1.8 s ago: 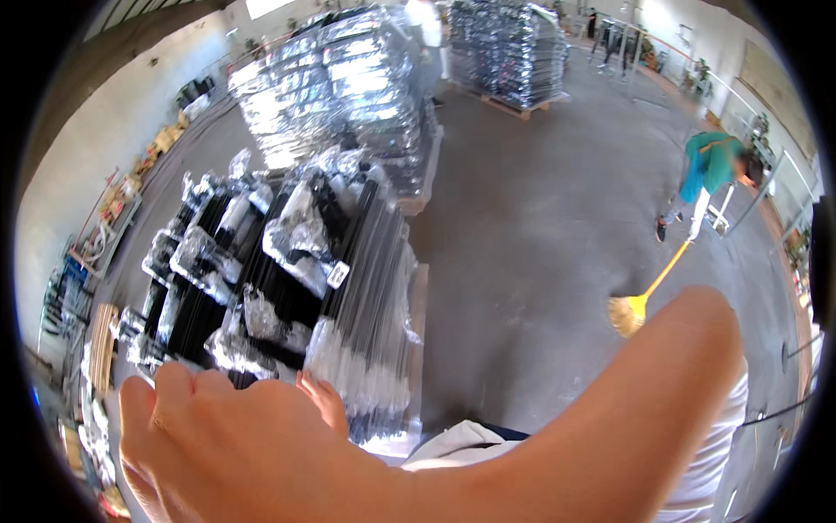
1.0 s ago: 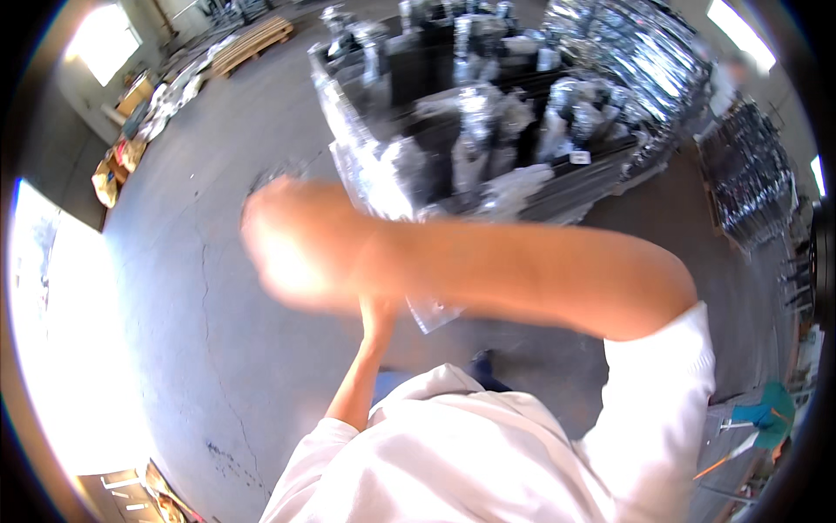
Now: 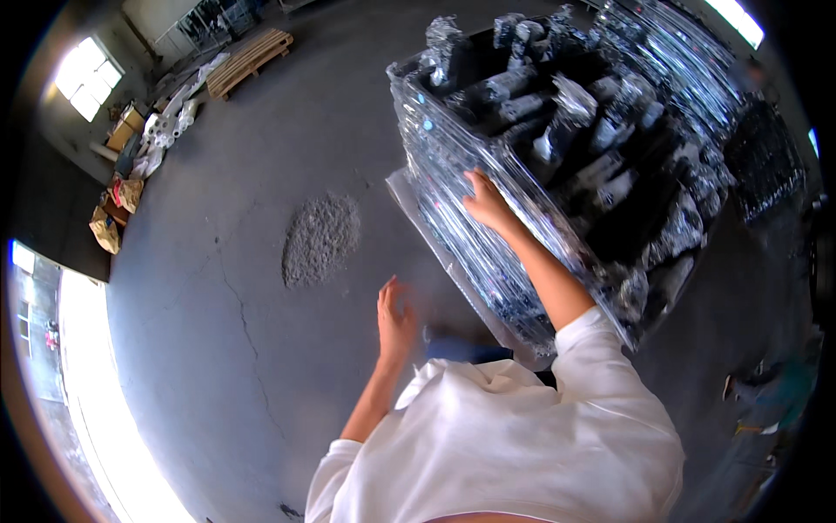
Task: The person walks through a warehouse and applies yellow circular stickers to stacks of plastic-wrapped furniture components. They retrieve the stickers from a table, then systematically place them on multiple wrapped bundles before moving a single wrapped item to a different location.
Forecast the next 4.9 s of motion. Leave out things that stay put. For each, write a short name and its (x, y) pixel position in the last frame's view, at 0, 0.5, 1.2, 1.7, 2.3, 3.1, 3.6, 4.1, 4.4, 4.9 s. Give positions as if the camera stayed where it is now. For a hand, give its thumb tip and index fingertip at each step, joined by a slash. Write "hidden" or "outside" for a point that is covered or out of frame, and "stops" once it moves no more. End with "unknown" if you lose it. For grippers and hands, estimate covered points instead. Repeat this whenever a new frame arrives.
left hand: (407, 304)/(406, 287) (405, 177)/(409, 163) (435, 99)/(430, 103) (442, 101)/(438, 104) (444, 105)/(441, 107) (442, 101)/(440, 104) (441, 102)/(438, 104) (441, 102)/(438, 103) (414, 96)/(420, 96) (346, 56)/(351, 57)
right hand: (466, 197)/(468, 172) (424, 107)/(432, 82) (426, 108)/(435, 102) (443, 103)/(438, 106) (462, 107)/(460, 113) (460, 106)/(459, 112) (458, 105)/(457, 110) (460, 105)/(458, 110) (420, 74)/(423, 72) (374, 20)/(375, 21)

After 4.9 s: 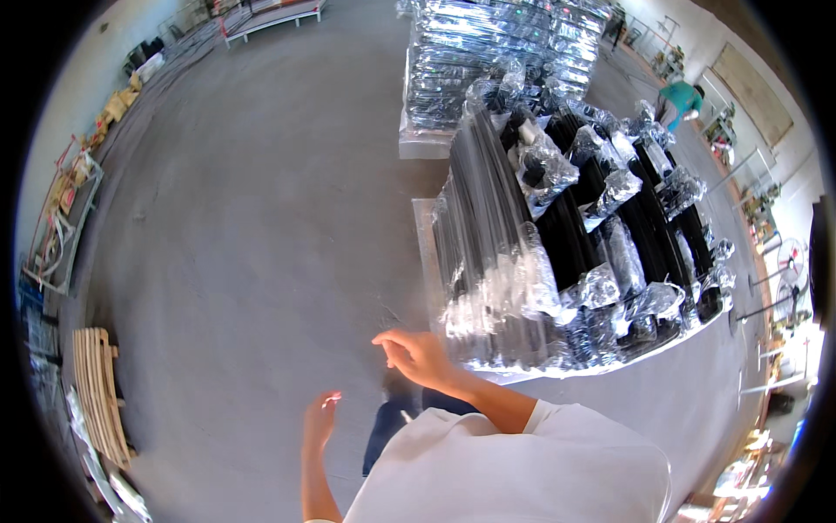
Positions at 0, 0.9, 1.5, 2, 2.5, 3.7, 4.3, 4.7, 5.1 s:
left hand: (335, 400)/(341, 393) (278, 147)/(285, 143) (299, 0)/(306, 0) (284, 31)/(287, 31) outside outside outside outside outside
right hand: (385, 345)/(376, 341) (289, 130)/(288, 135) outside (365, 23)/(365, 25) outside outside outside outside outside

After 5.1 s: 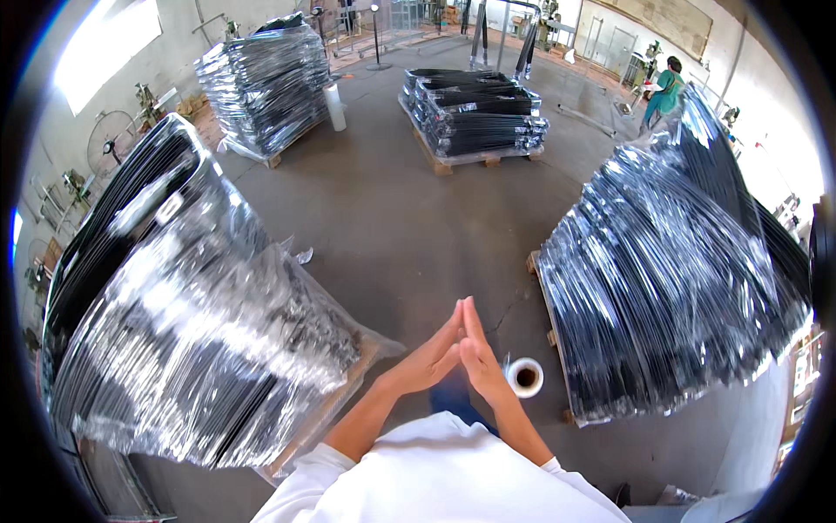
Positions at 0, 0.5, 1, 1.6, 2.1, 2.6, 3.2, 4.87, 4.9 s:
left hand: (462, 349)/(460, 306) (314, 232)/(314, 238) (329, 91)/(326, 91) (237, 129)/(237, 137) (191, 117)/(185, 125) (171, 126)/(169, 132) (148, 134)/(149, 137) (233, 58)/(236, 59) (234, 58)/(237, 59)
right hand: (465, 340)/(469, 305) (438, 161)/(429, 180) (351, 81)/(349, 89) (265, 92)/(262, 102) (224, 93)/(225, 98) (190, 108)/(190, 113) (176, 107)/(177, 108) (233, 58)/(236, 59) (235, 57)/(237, 58)

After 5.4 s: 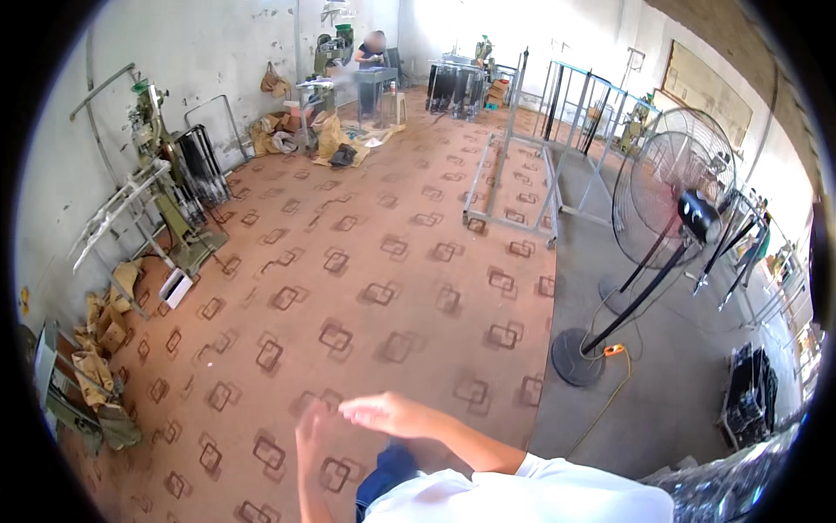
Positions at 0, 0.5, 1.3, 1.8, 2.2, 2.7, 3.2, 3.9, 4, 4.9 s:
left hand: (323, 415)/(323, 402) (457, 200)/(456, 191) (406, 101)/(406, 100) (425, 104)/(427, 106) (402, 98)/(403, 101) (416, 73)/(416, 74) (383, 77)/(383, 78) (359, 67)/(358, 67) (357, 71)/(355, 72) (350, 76)/(347, 76)
right hand: (357, 419)/(343, 409) (453, 195)/(453, 196) (435, 104)/(436, 106) (429, 99)/(427, 102) (422, 93)/(420, 95) (416, 73)/(416, 76) (396, 71)/(394, 73) (377, 67)/(375, 69) (376, 67)/(374, 69) (369, 70)/(367, 71)

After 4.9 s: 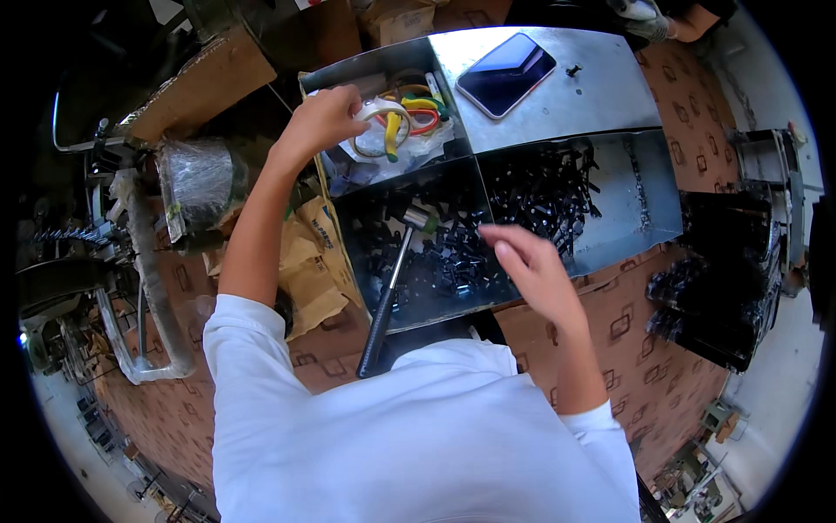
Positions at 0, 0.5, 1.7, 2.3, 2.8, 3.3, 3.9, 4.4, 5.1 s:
roll of yellow circular stickers: hidden hidden (441, 119) (715, 332) (718, 405) (732, 401) (733, 410) (745, 395) (754, 370)
roll of clear tape: (381, 127) (365, 133) (383, 144) hidden hidden hidden hidden hidden hidden
yellow-handled pliers: (404, 116) (404, 116) (366, 75) (675, 350) hidden hidden hidden hidden hidden
left hand: (363, 126)/(347, 111) (352, 130)/(334, 121) (346, 109)/(346, 102) (679, 346)/(724, 351) (717, 403)/(715, 398) (729, 396)/(724, 394) (730, 405)/(735, 405) (744, 391)/(744, 390) (749, 361)/(752, 359)
right hand: (499, 246)/(487, 227) (429, 153)/(434, 153) (437, 130)/(449, 125) (729, 337)/(722, 308) (713, 416)/(716, 403) (730, 406)/(732, 400) (732, 411)/(733, 407) (745, 393)/(746, 392) (752, 371)/(753, 367)

